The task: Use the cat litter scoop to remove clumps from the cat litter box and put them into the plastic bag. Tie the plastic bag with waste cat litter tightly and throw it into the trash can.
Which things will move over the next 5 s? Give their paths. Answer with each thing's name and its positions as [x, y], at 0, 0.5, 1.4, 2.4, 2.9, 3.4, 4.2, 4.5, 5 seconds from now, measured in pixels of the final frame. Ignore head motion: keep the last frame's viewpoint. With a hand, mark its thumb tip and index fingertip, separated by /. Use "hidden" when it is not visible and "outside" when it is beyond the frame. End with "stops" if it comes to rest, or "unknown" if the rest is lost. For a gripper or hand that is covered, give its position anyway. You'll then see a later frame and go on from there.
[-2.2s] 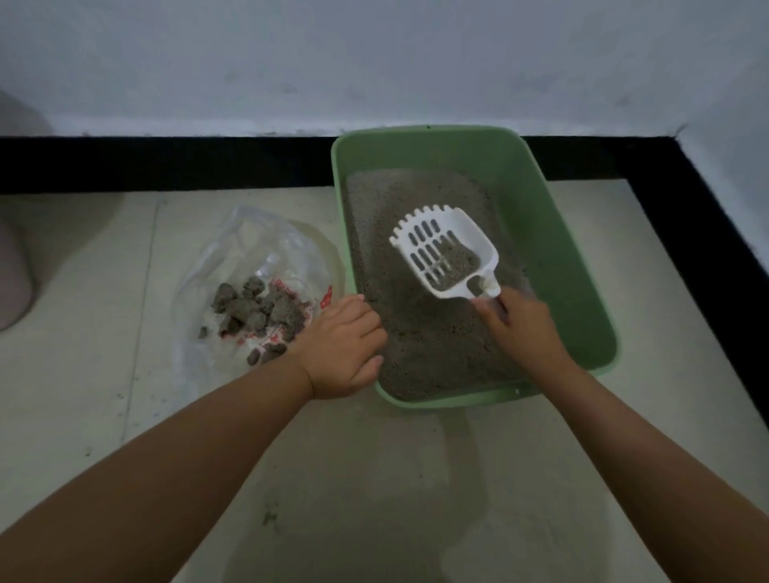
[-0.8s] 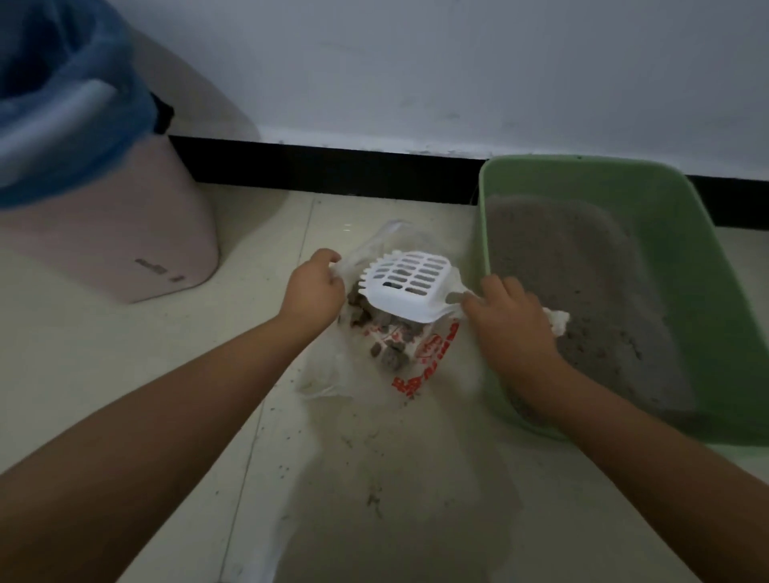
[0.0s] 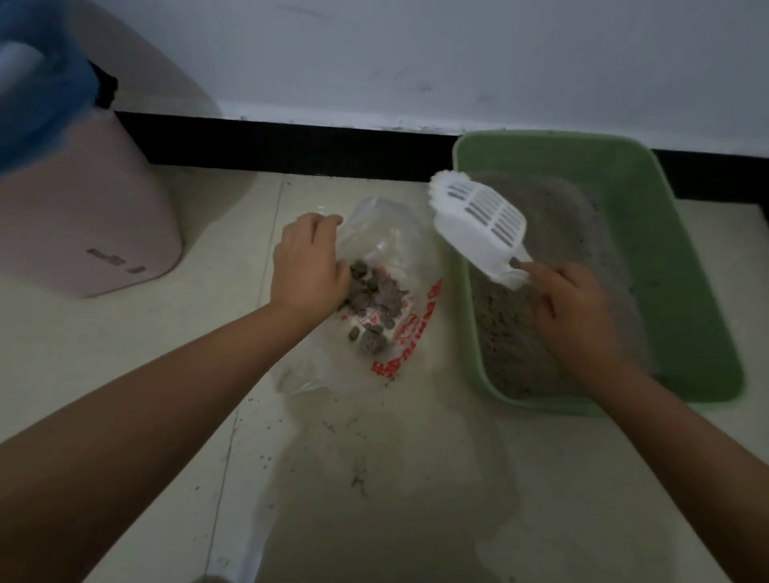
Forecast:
white slotted litter scoop: [488, 236] [552, 321] [532, 308] stops
clear plastic bag with red print: [370, 301] [378, 306] [345, 304] [326, 267] [285, 210] [327, 285] [345, 283] [341, 288] [344, 290]
left hand: [337, 257]/[332, 215] [414, 256]/[422, 215] [312, 306]/[297, 313] [204, 194]/[224, 206] outside [217, 123]/[217, 131] [305, 253]/[305, 238] [249, 196]/[288, 246] [273, 185]/[252, 174]
right hand: [545, 293]/[524, 271] [539, 304]/[545, 299] [379, 288]/[390, 293] [433, 108]/[414, 116] outside [411, 122]/[399, 110] [388, 168]/[372, 167] [416, 151]/[409, 212] [411, 207]/[393, 213]

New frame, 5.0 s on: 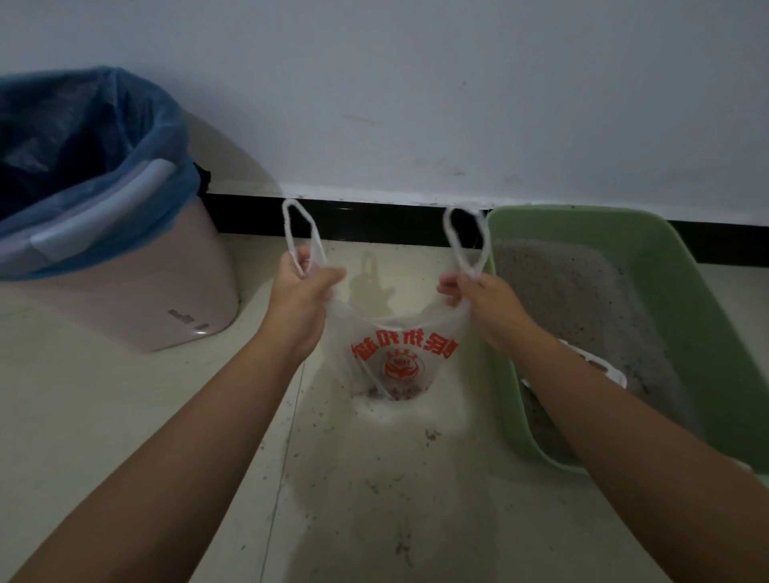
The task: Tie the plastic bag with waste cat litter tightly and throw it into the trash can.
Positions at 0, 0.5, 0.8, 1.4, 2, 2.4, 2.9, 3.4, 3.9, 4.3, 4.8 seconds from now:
clear plastic bag with red print: [396, 352] [388, 364] [388, 368] [401, 372] [393, 381] [392, 380] [398, 388] [392, 370] [397, 372] [391, 369] [392, 379]
left hand: [342, 262]/[327, 254] [329, 289]/[321, 286] [349, 308]/[353, 304] [350, 290]/[364, 302] [390, 334]/[384, 327] [377, 290]/[381, 315] [367, 305]/[375, 333] [370, 308]/[381, 309] [362, 320]/[387, 323] [350, 319]/[377, 314] [306, 363]/[311, 367]
right hand: [456, 278]/[438, 281] [442, 276]/[424, 290] [426, 303]/[407, 298] [452, 298]/[442, 305] [417, 324]/[413, 347] [409, 324]/[402, 324] [412, 369]/[409, 388] [403, 329]/[406, 339] [422, 301]/[419, 313] [410, 329]/[423, 336] [444, 306]/[478, 330]

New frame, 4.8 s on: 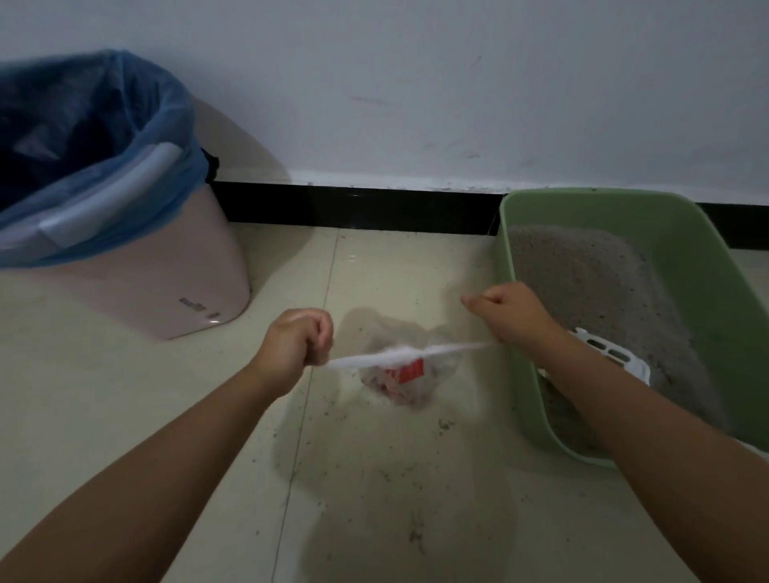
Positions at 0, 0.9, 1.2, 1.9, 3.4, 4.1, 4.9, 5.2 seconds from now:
clear plastic bag with red print: [405, 367] [404, 366] [411, 365] [417, 374] [417, 380] [413, 395] [408, 380] [406, 389]
left hand: [318, 350]/[322, 354] [356, 328]/[359, 343] [363, 303]/[383, 318] [442, 322]/[425, 349] [406, 376]/[408, 372] [386, 360]/[398, 349] [378, 332]/[377, 307] [377, 370]/[378, 374]
right hand: [458, 293]/[495, 317] [449, 359]/[449, 353] [475, 346]/[468, 349] [476, 291]/[464, 274] [437, 357]/[416, 312] [432, 377]/[456, 385] [429, 368]/[447, 388] [427, 402]/[454, 418]

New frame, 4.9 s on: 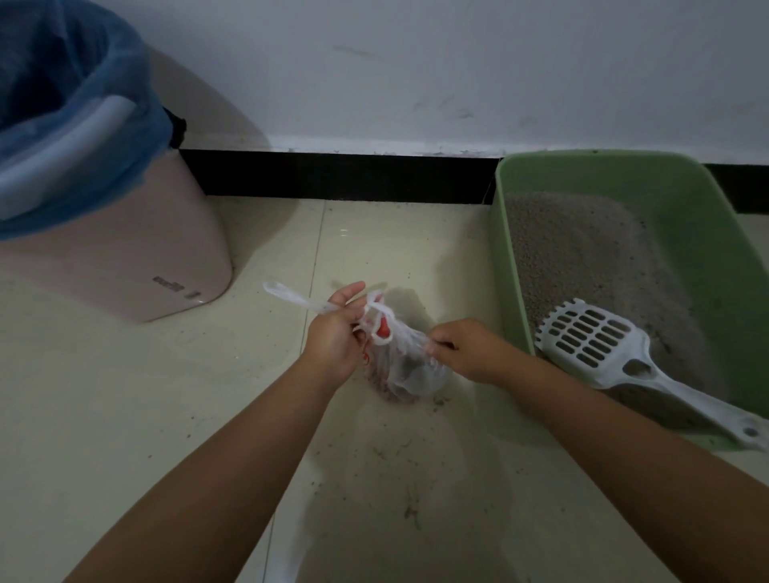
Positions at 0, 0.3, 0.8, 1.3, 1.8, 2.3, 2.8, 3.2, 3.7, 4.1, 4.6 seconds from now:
clear plastic bag with red print: [400, 357] [398, 366] [404, 374] [395, 382] [399, 378] [405, 373] [325, 154] outside [29, 148] outside hidden
left hand: [367, 307]/[367, 281] [368, 348]/[369, 352] [384, 361]/[390, 369] [351, 332]/[346, 369] [379, 370]/[369, 308] [390, 334]/[392, 339] [260, 57]/[276, 79] outside outside outside unknown
right hand: [422, 344]/[441, 364] [420, 379]/[449, 395] [406, 355]/[402, 357] [426, 386]/[406, 372] [415, 409]/[437, 403] [433, 351]/[444, 366] [343, 69]/[344, 102] outside outside/[60, 145] [13, 110]/[79, 154] unknown

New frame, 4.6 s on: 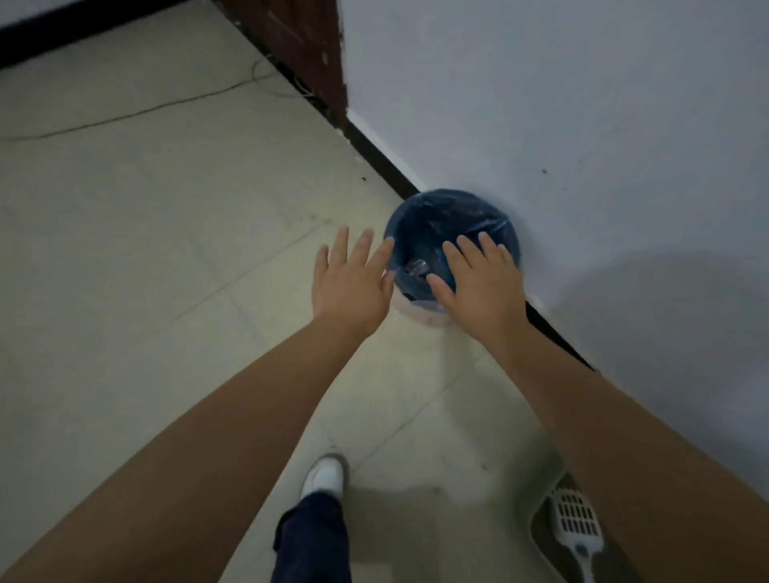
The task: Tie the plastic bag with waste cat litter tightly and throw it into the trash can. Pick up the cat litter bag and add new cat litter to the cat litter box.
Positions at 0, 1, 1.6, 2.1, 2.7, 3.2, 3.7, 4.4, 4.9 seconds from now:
left hand: [388, 262]/[384, 223] outside outside outside outside outside outside outside outside
right hand: [426, 272]/[445, 237] outside outside outside outside outside outside outside outside

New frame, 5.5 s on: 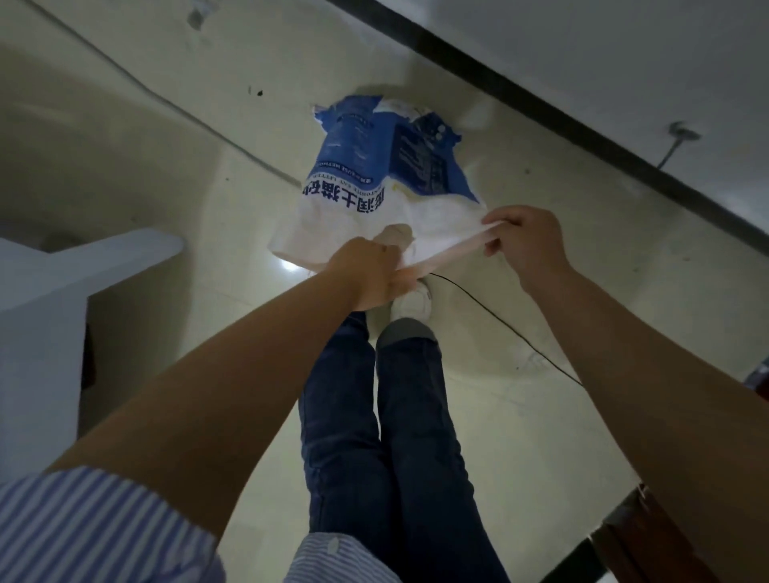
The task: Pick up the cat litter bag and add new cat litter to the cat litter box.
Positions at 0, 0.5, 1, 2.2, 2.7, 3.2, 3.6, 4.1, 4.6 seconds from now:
blue and white cat litter bag: [384, 186] [386, 170] [448, 323] outside outside outside outside outside outside
left hand: [405, 279]/[389, 252] [370, 212]/[379, 197] [427, 398]/[424, 383] unknown
right hand: [498, 232]/[474, 218] [477, 237]/[492, 261] [576, 465]/[564, 475] outside outside outside outside outside outside

